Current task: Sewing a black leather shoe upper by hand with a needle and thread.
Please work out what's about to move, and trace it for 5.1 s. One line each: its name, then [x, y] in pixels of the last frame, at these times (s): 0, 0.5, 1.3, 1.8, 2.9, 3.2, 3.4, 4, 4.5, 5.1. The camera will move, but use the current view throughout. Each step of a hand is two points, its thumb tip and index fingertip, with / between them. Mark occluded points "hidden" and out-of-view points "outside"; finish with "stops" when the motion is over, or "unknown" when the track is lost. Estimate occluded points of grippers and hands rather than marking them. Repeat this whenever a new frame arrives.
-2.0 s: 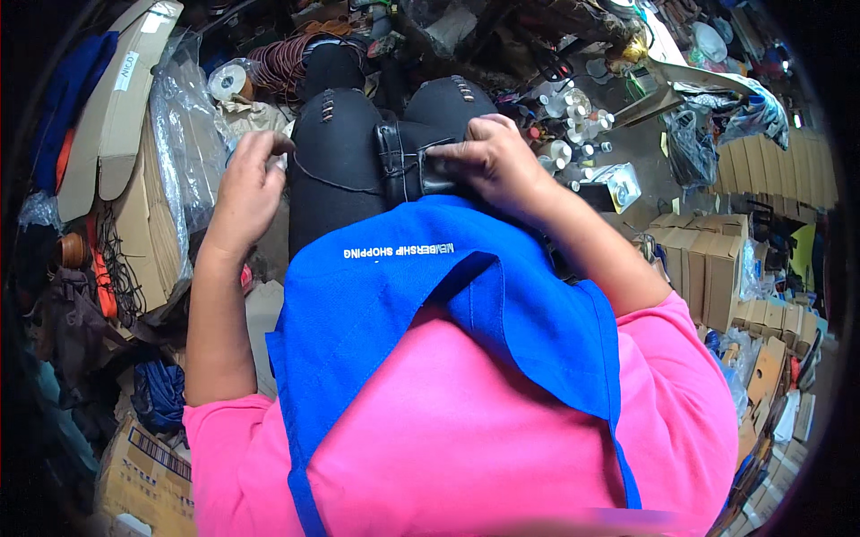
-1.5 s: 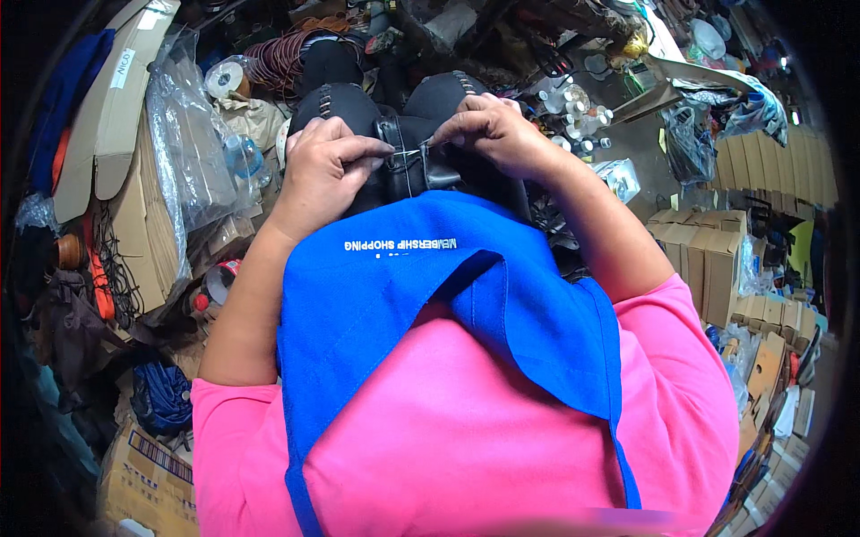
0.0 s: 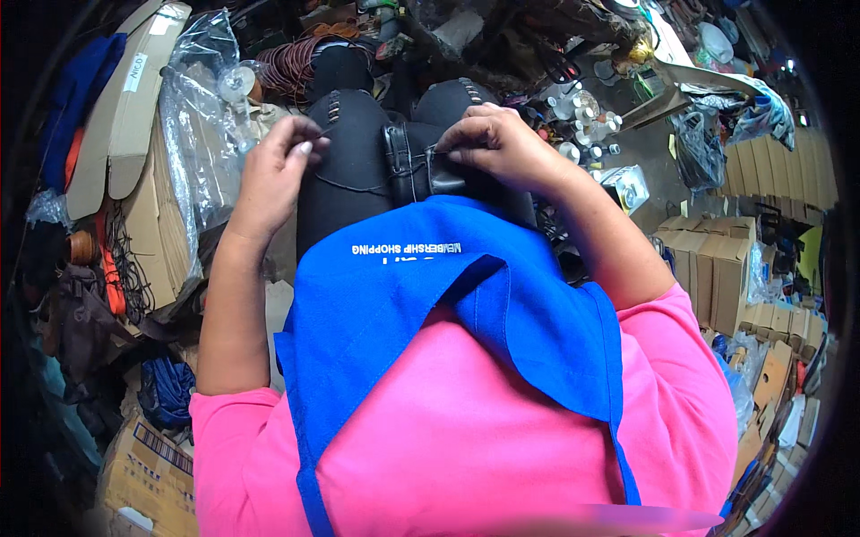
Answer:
black leather shoe: [421, 158] [426, 173] [451, 149] [435, 156] [427, 154] [424, 154] [427, 155] [426, 149] [431, 155] [433, 153]
black sewing thread: [352, 188] [405, 174] [418, 154] [406, 159] [412, 166] [411, 167] [409, 167] [408, 163] [410, 165] [416, 165]
steel sewing needle: [430, 150] [428, 161] [430, 127] [417, 133] [424, 135] stops
left hand: [310, 146]/[316, 136] [386, 172]/[409, 132] [408, 129]/[398, 102] [391, 127]/[381, 103] [378, 149]/[390, 136] [387, 147]/[400, 137] [387, 149]/[399, 137] [375, 137]/[401, 123] [388, 144]/[403, 130] [410, 138]/[406, 130]
right hand: [456, 158]/[442, 146] [453, 168]/[438, 161] [448, 141]/[439, 130] [438, 152]/[422, 143] [451, 137]/[432, 133] [454, 139]/[435, 133] [450, 142]/[431, 134] [452, 134]/[435, 120] [442, 140]/[431, 125] [431, 137]/[437, 130]

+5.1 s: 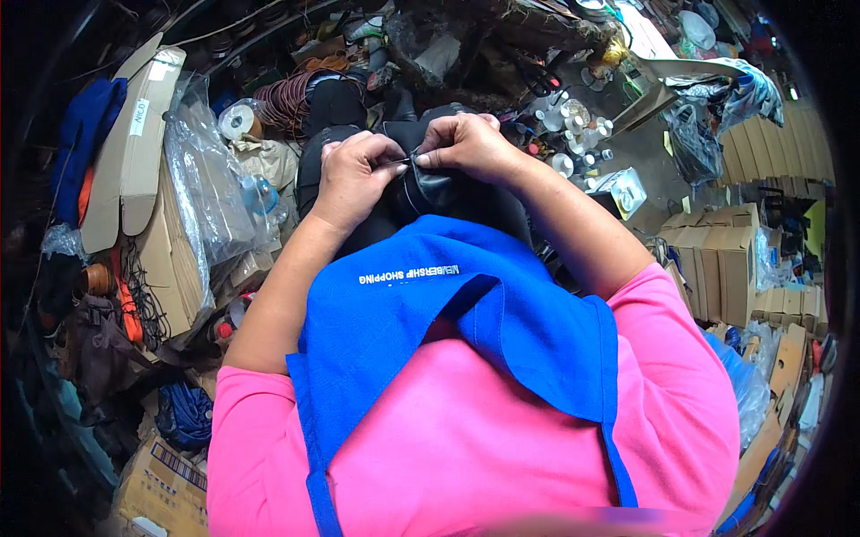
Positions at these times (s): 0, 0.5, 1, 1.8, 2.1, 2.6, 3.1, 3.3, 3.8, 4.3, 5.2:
black leather shoe: [419, 180] [408, 179] [408, 179] [408, 179] [408, 179] [408, 179] [408, 179] [408, 179] [408, 179] [408, 179] [400, 178]
black sewing thread: [407, 192] [398, 186] [391, 188] [418, 169] [404, 156] [408, 152] [411, 154] [419, 154] [406, 154] stops
steel sewing needle: [404, 161] hidden hidden hidden hidden hidden hidden hidden hidden hidden [389, 171]
left hand: [399, 167]/[394, 159] [374, 176]/[374, 169] [369, 179]/[375, 178] [183, 153]/[216, 153] [222, 223]/[217, 216] [166, 220]/[154, 200] [297, 186]/[278, 207] [256, 206]/[242, 233] [240, 183]/[235, 165] [374, 145]/[376, 131] [369, 186]/[375, 169]
right hand: [419, 164]/[425, 157] [434, 159]/[439, 151] [434, 169]/[429, 169] [515, 19]/[482, 31] [525, 146]/[515, 125] [618, 149]/[615, 126] [494, 140]/[518, 148] [516, 135]/[544, 144] [542, 102]/[527, 87] [398, 151]/[379, 106] [425, 191]/[419, 180]

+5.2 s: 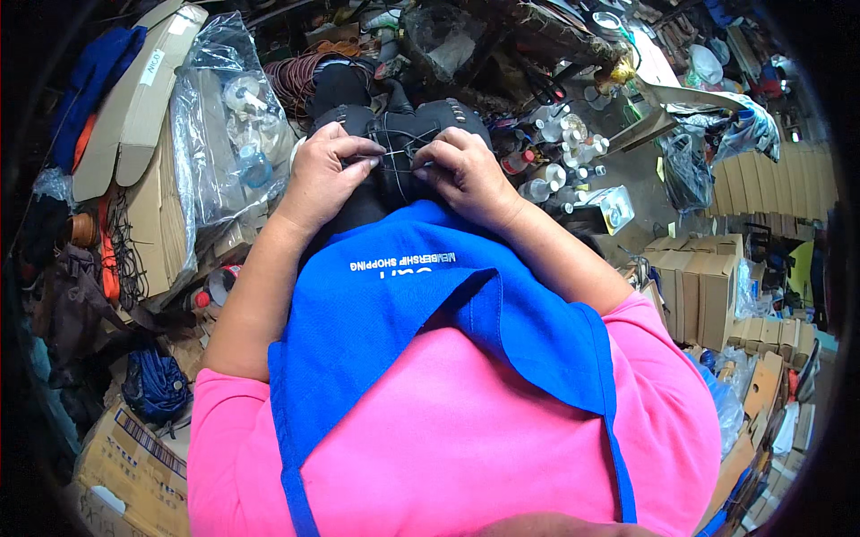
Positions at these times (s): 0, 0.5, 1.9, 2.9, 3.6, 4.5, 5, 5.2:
black sewing thread: [407, 138] [418, 137] [396, 180] [390, 168] [384, 165] [374, 180] stops
steel sewing needle: [391, 153] [400, 151] [359, 177] [380, 142] [369, 138] [377, 141] [370, 155] [385, 150]
left hand: [370, 165]/[378, 150] [393, 154]/[396, 141] [362, 180]/[364, 147] [341, 143]/[375, 135] [326, 141]/[361, 130] [339, 143]/[366, 133] [345, 147]/[371, 142] [348, 156]/[373, 146]
right hand: [424, 177]/[420, 166] [458, 145]/[458, 107] [432, 170]/[435, 150] [435, 168]/[428, 138] [433, 169]/[425, 136] [432, 171]/[423, 136] [433, 176]/[423, 143] [434, 177]/[426, 143]

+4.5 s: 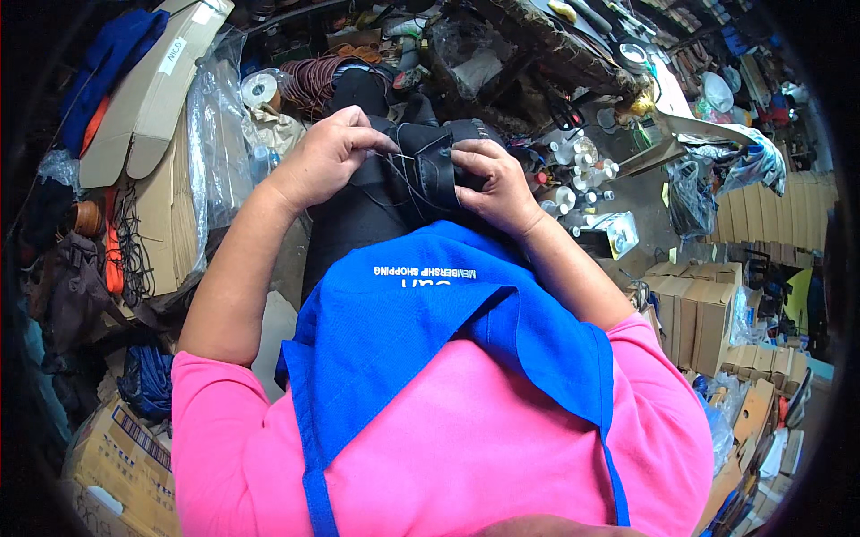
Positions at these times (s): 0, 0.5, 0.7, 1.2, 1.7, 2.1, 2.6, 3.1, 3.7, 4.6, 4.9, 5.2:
black leather shoe: [423, 170] [424, 173] [427, 172] [428, 173] [427, 171] [426, 175] [421, 170] [411, 165] [424, 180] [441, 193] [421, 140] [423, 134]
black sewing thread: [396, 196] [400, 196] [398, 200] [403, 200] [353, 215] [426, 158] [371, 215] [372, 217] [423, 197] [471, 216] hidden hidden
steel sewing needle: [402, 156] [393, 170] [408, 166] [412, 163] [393, 158] [411, 163] [371, 144] [378, 139] [426, 178] hidden hidden hidden
left hand: [363, 155]/[392, 147] [370, 160]/[396, 157] [371, 169]/[397, 161] [383, 156]/[406, 154] [235, 168]/[238, 140] [389, 171]/[405, 155] [357, 156]/[363, 148] [362, 153]/[369, 139] [401, 185]/[412, 172] [430, 186]/[441, 173] [447, 212]/[445, 208] [436, 194]/[450, 186]
right hand: [454, 190]/[448, 156] [453, 196]/[446, 162] [454, 197]/[449, 162] [452, 198]/[448, 166] [458, 173]/[456, 169] [437, 180]/[463, 178] [436, 188]/[450, 178] [425, 194]/[418, 180] [452, 205]/[455, 199] [499, 170]/[495, 147] [469, 187]/[465, 171] [447, 180]/[451, 164]

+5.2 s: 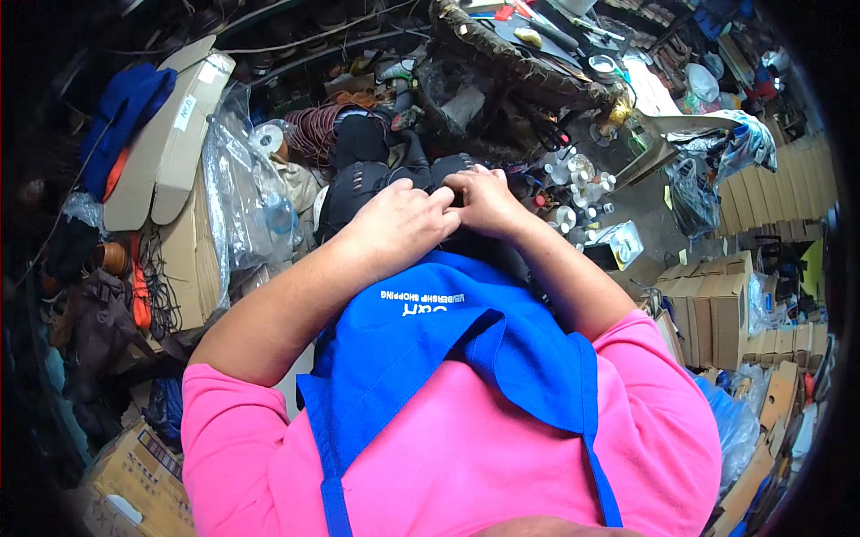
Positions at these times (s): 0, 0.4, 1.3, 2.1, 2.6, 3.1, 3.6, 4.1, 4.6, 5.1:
black leather shoe: [414, 175] [417, 169] [426, 214] [419, 212] [418, 210] [416, 209] [416, 212] [417, 214] [420, 203] [460, 168]
black sewing thread: hidden hidden [416, 223] [400, 229] [399, 229] [397, 229] [397, 230] [399, 235] [355, 239] [355, 239]
steel sewing needle: hidden hidden [401, 221] [396, 201] [397, 199] [391, 198] [392, 199] [403, 206] [392, 192] [431, 182]
left hand: [432, 228]/[444, 220] [432, 224]/[435, 220] [398, 215]/[410, 200] [369, 207]/[395, 197] [367, 204]/[398, 197] [378, 193]/[394, 193] [368, 203]/[385, 194] [381, 208]/[393, 201] [387, 156]/[410, 124] [427, 165]/[443, 144]
right hand: [443, 214]/[447, 198] [428, 206]/[429, 183] [438, 211]/[443, 196] [439, 217]/[436, 198] [437, 217]/[435, 194] [434, 225]/[433, 197] [437, 225]/[430, 194] [435, 230]/[434, 199] [446, 231]/[448, 215] [478, 149]/[464, 139]

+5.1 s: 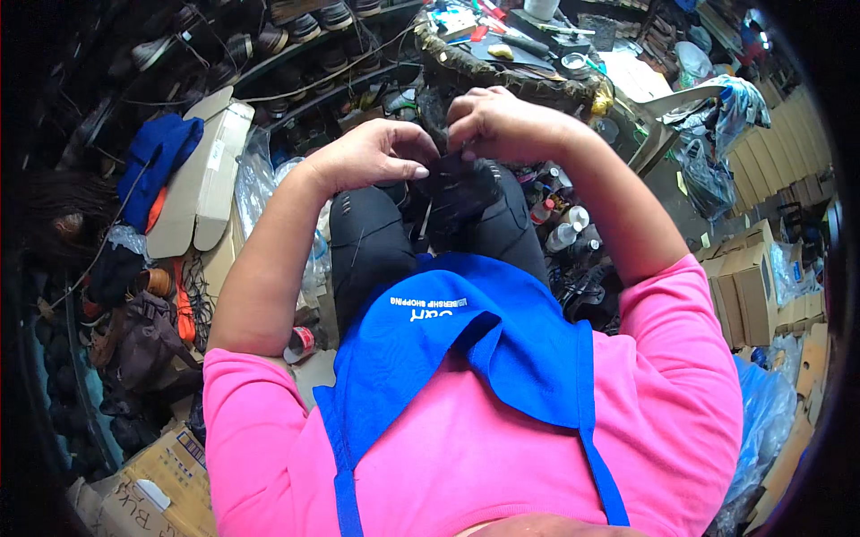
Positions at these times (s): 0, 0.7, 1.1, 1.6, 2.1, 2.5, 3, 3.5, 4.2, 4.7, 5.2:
black leather shoe: [454, 177] [461, 169] [452, 172] [430, 179] [423, 179] [419, 179] [426, 182] [423, 180] [428, 178] [439, 179] [439, 185]
black sewing thread: [427, 222] [492, 208] [478, 226] [500, 189] [428, 170] [421, 172] [439, 188] [462, 224] [433, 181] [446, 194] [477, 188]
steel sewing needle: [434, 194] [481, 176] [471, 185] [519, 127] [445, 173] [423, 193] [455, 173] [432, 182] [444, 188] [453, 193] [464, 154]
left hand: [424, 178]/[437, 158] [453, 157]/[463, 151] [440, 169]/[447, 168] [411, 172]/[414, 160] [409, 173]/[415, 160] [407, 178]/[411, 167] [412, 184]/[412, 167] [412, 186]/[412, 168] [419, 186]/[424, 172] [430, 195]/[436, 185] [422, 201]/[425, 199]
right hand: [469, 159]/[456, 152] [495, 189]/[491, 173] [484, 191]/[478, 178] [516, 144]/[512, 145] [441, 182]/[449, 168] [429, 204]/[436, 192] [458, 179]/[446, 166] [452, 183]/[442, 175] [454, 195]/[446, 188] [471, 193]/[460, 182] [473, 162]/[466, 168]

